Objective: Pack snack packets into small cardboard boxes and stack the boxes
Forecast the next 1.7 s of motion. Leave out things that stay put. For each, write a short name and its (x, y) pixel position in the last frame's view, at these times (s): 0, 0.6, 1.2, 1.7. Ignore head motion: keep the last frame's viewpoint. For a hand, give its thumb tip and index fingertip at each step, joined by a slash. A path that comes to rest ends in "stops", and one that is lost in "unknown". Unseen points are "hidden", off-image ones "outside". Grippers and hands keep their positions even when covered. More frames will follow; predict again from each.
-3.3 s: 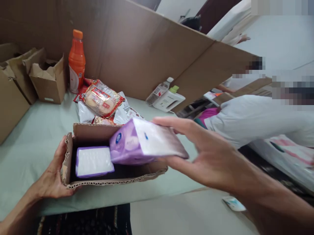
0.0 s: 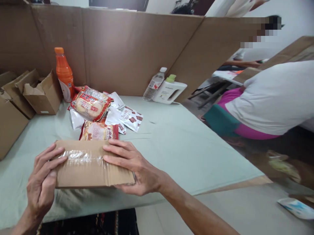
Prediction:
small taped cardboard box: (91, 164) (214, 142) (197, 101) (188, 106)
left hand: (53, 169)/(67, 160) (117, 181)/(125, 163) (117, 171)/(121, 158) (123, 183)/(120, 166)
right hand: (116, 187)/(102, 160) (226, 157)/(224, 143) (201, 105)/(204, 102) unknown

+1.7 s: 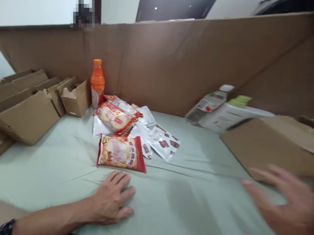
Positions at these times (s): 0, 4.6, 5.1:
taped cardboard box with torn flaps: (76, 98) (87, 175) (89, 170)
red and clear rice cracker bag: (117, 114) (112, 118) (127, 64)
left hand: (133, 215)/(133, 191) (37, 186)/(46, 167) (42, 185)/(44, 157)

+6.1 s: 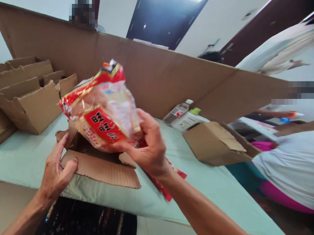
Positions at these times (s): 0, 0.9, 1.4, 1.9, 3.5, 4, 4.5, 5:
taped cardboard box with torn flaps: (98, 163) (103, 160) (103, 156) (101, 153) (99, 149) (134, 204) outside (249, 180)
red and clear rice cracker bag: (103, 114) (100, 144) (101, 147) (101, 147) hidden hidden hidden hidden
left hand: (74, 155)/(69, 134) (76, 154)/(72, 133) (77, 156)/(79, 134) (82, 165)/(82, 135) (84, 136)/(87, 135) unknown
right hand: (115, 141)/(139, 109) (116, 155)/(105, 137) (120, 147)/(108, 134) (130, 159)/(119, 154) (117, 171)/(116, 146) outside/(174, 217) unknown

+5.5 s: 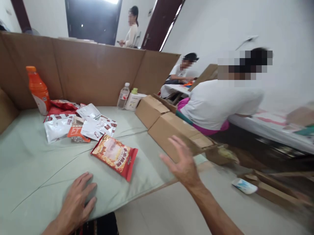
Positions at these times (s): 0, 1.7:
small orange snack packet: (78, 131) (87, 142)
left hand: (91, 196)/(97, 187) outside
right hand: (160, 153)/(167, 139) (87, 146)/(88, 135)

